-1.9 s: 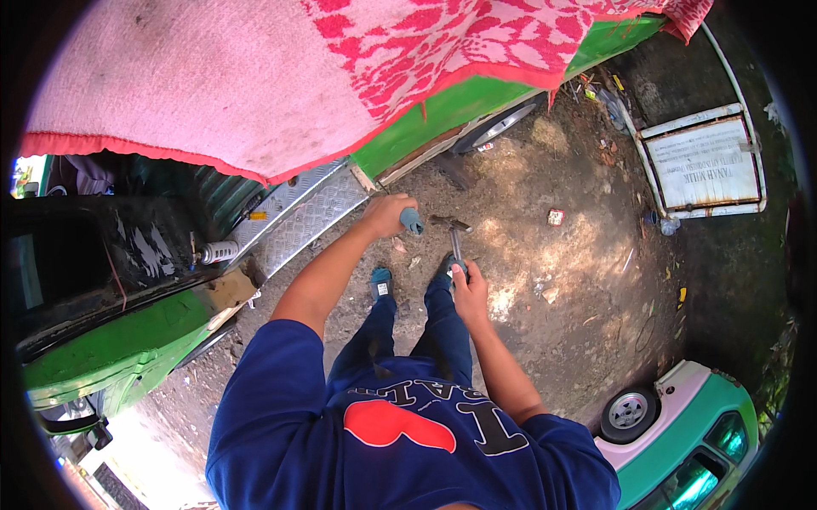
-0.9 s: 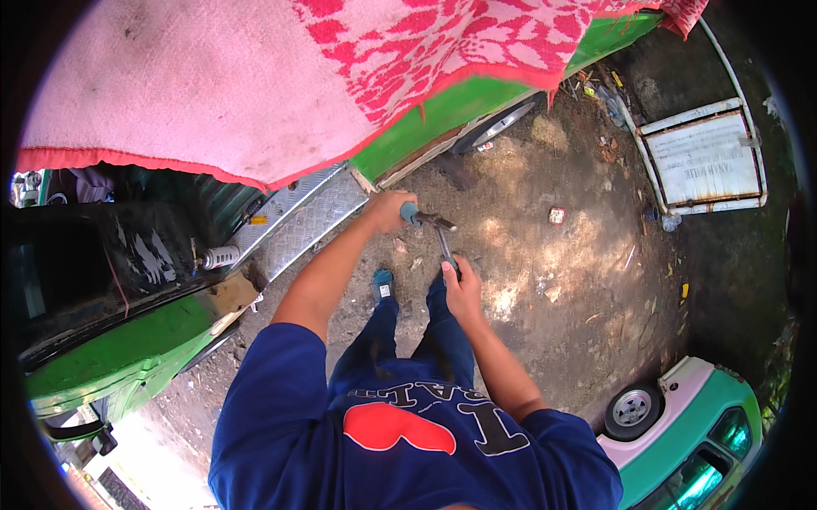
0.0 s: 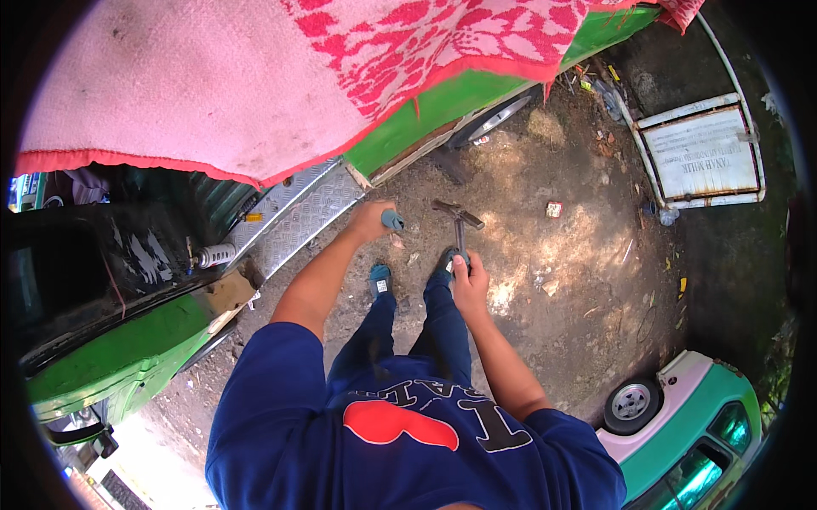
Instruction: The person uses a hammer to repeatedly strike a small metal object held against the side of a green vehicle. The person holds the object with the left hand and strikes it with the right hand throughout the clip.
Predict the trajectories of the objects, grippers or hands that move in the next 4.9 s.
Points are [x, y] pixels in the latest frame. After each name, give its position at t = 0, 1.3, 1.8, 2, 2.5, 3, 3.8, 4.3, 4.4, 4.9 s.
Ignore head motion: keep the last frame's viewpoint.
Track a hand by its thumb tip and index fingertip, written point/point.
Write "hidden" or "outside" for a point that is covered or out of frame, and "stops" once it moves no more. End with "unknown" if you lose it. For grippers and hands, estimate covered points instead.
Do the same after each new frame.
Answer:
metal body hammer: [461, 242] [440, 249] [451, 243] [454, 245] [466, 243] [482, 221] [487, 199] [501, 216] [502, 223] [487, 207]
metal tool with teal handle: [392, 219] [401, 221] [410, 222] [408, 217] [429, 201] [431, 185] [423, 195] [430, 190] [433, 190] [432, 171]
left hand: [394, 229]/[395, 218] [401, 230]/[406, 215] [407, 228]/[413, 215] [405, 223]/[409, 211] [421, 209]/[420, 197] [426, 196]/[421, 177] [417, 202]/[413, 189] [425, 196]/[422, 181] [426, 197]/[424, 183] [425, 181]/[420, 169]
right hand: [452, 261]/[454, 260] [445, 269]/[448, 266] [451, 259]/[450, 260] [452, 260]/[451, 260] [465, 256]/[461, 259] [481, 230]/[476, 235] [491, 203]/[484, 215] [504, 222]/[495, 234] [503, 231]/[495, 242] [488, 213]/[479, 222]

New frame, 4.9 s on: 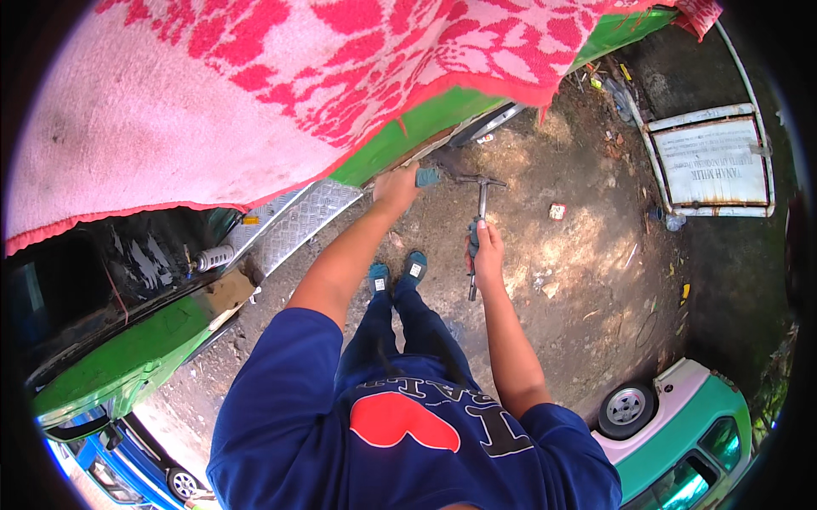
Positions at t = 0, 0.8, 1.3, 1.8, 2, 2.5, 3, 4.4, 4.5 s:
metal body hammer: [480, 217] [478, 199] [489, 206] [486, 213] [486, 208] [497, 202] [485, 219] [434, 228] [441, 226]
metal tool with teal handle: [426, 176] [430, 196] [425, 195] [422, 189] [416, 187] [423, 184] [412, 207] [405, 206] [399, 202]
left hand: [418, 186]/[414, 173] [417, 202]/[417, 186] [414, 201]/[416, 185] [413, 196]/[414, 181] [410, 191]/[409, 178] [413, 190]/[413, 176] [412, 217]/[406, 192] [402, 209]/[401, 192] [400, 208]/[398, 191]
right hand: [481, 223]/[472, 232] [484, 201]/[476, 215] [491, 211]/[484, 223] [489, 216]/[482, 226] [479, 216]/[471, 223] [498, 209]/[491, 221] [488, 225]/[481, 237] [440, 239]/[441, 240] [441, 240]/[440, 241]

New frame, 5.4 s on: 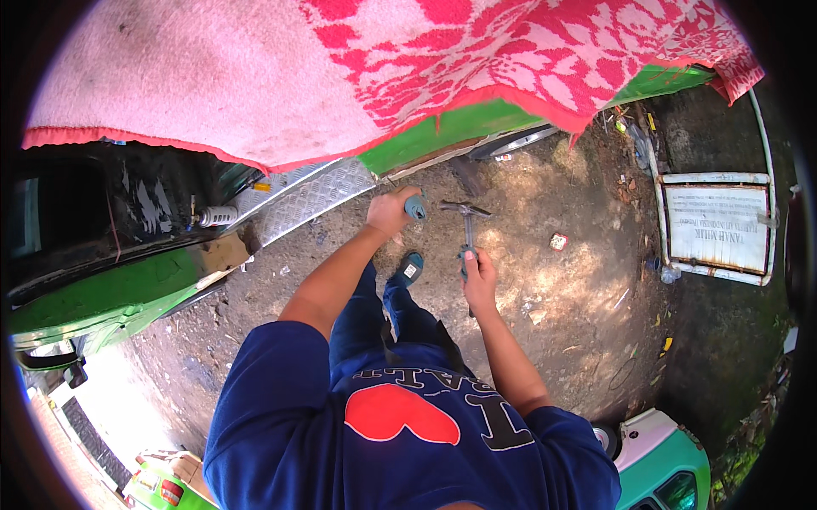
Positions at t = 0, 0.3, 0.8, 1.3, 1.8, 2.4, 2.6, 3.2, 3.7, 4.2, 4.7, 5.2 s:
metal body hammer: [470, 242] [461, 242] [459, 244] [461, 247] [471, 249] [474, 245] [474, 240] [520, 233] [544, 207] [543, 206] [537, 216] [529, 202]
metal tool with teal handle: [414, 207] [412, 209] [413, 210] [419, 212] [419, 206] [410, 208] [406, 208] [450, 198] [475, 186] [480, 184] [475, 183] [479, 165]
left hand: [411, 213]/[419, 193] [408, 213]/[417, 194] [408, 214]/[417, 196] [414, 216]/[423, 198] [421, 209]/[428, 190] [410, 210]/[420, 191] [407, 211]/[418, 192] [446, 202]/[464, 187] [471, 192]/[483, 174] [474, 189]/[485, 171] [470, 189]/[481, 171] [478, 172]/[477, 153]
right hand: [467, 252]/[462, 256] [459, 253]/[455, 255] [456, 258]/[455, 257] [456, 260]/[457, 258] [467, 261]/[466, 261] [471, 259]/[468, 259] [472, 254]/[471, 255] [516, 246]/[510, 247] [547, 218]/[543, 216] [545, 217]/[540, 219] [540, 229]/[533, 231] [531, 215]/[527, 215]

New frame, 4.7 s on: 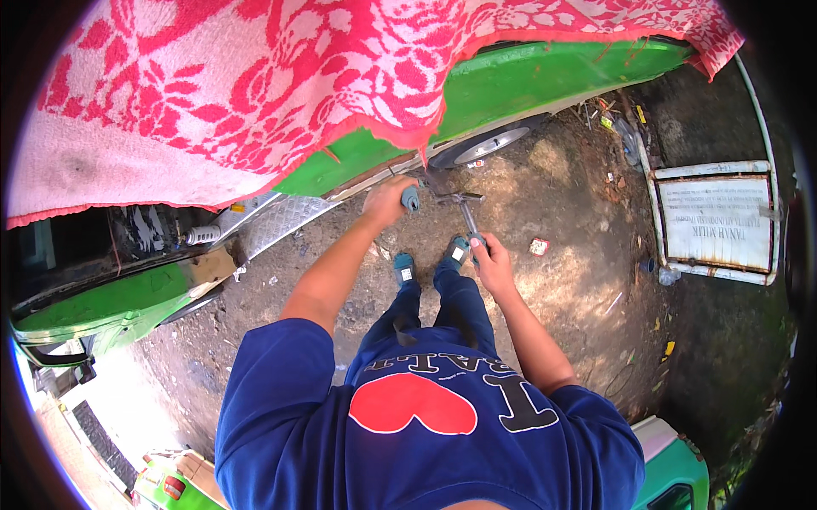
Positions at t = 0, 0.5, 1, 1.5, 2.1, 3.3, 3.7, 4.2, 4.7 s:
metal body hammer: [471, 227] [459, 213] [457, 219] [468, 221] [481, 223] [485, 209] [487, 215] [443, 221] [399, 225]
metal tool with teal handle: [410, 198] [413, 179] [401, 202] [422, 201] [435, 189] [435, 185] [412, 197] [369, 221] [352, 225]
left hand: [406, 203]/[415, 185] [413, 186]/[410, 167] [398, 211]/[401, 190] [411, 210]/[422, 189] [425, 196]/[431, 177] [425, 194]/[428, 174] [406, 206]/[409, 183] [368, 222]/[371, 205] [353, 226]/[353, 209]
right hand: [472, 240]/[469, 242] [458, 227]/[459, 226] [454, 233]/[455, 230] [467, 234]/[464, 235] [479, 236]/[475, 235] [487, 215]/[480, 224] [489, 221]/[481, 229] [445, 229]/[439, 236] [402, 236]/[402, 241]

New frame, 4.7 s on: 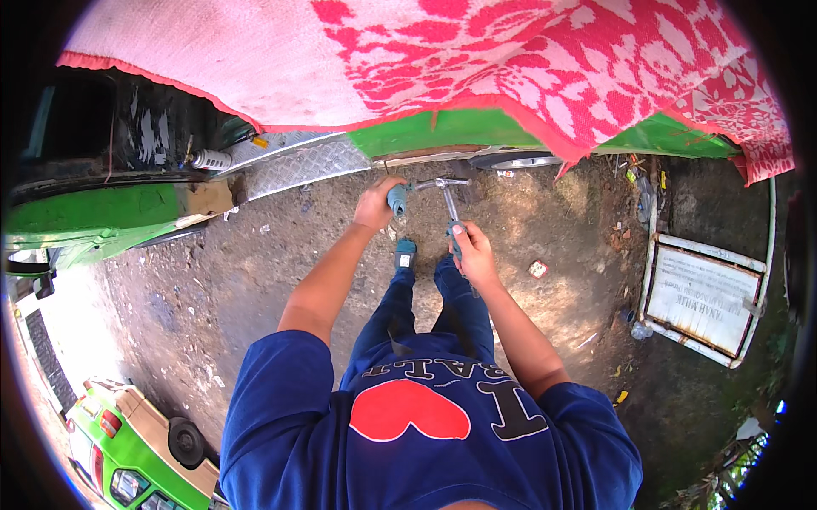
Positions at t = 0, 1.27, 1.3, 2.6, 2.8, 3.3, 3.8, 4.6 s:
metal body hammer: [453, 214] [449, 215] [456, 218] [480, 214] [487, 213] [462, 236] [452, 238] [470, 235]
metal tool with teal handle: [397, 198] [407, 189] [408, 187] [417, 205] [403, 200] [401, 200] [417, 191] [399, 196]
left hand: [397, 199]/[404, 182] [404, 194]/[411, 176] [404, 192]/[412, 174] [414, 206]/[420, 188] [400, 203]/[408, 185] [394, 204]/[404, 188] [407, 194]/[412, 184] [388, 198]/[395, 187]
right hand: [455, 226]/[450, 231] [448, 232]/[450, 229] [451, 232]/[452, 226] [479, 226]/[475, 227] [486, 226]/[482, 227] [459, 249]/[455, 250] [451, 247]/[444, 247] [465, 241]/[454, 244]

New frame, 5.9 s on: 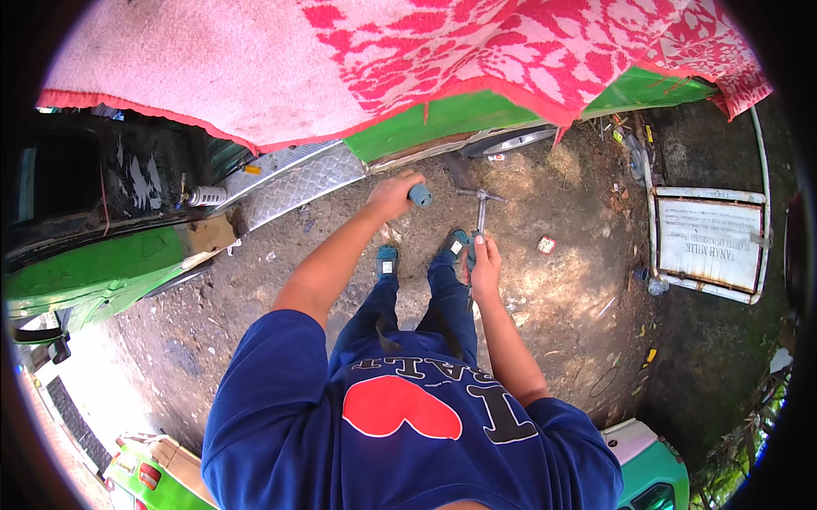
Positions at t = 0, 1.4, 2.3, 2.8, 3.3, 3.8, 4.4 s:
metal body hammer: [480, 227] [464, 221] [465, 216] [464, 210] [458, 217] [453, 212] [464, 224]
metal tool with teal handle: [419, 195] [414, 184] [418, 176] [412, 178] [409, 171] [396, 178] [395, 209]
left hand: [412, 201]/[422, 184] [415, 189]/[414, 174] [420, 182]/[417, 169] [415, 180]/[412, 166] [416, 176]/[410, 162] [402, 181]/[396, 167] [405, 205]/[399, 193]
right hand: [480, 236]/[470, 240] [461, 232]/[456, 232] [455, 227]/[455, 230] [459, 223]/[460, 224] [447, 225]/[453, 222] [447, 222]/[452, 225] [458, 236]/[457, 241]

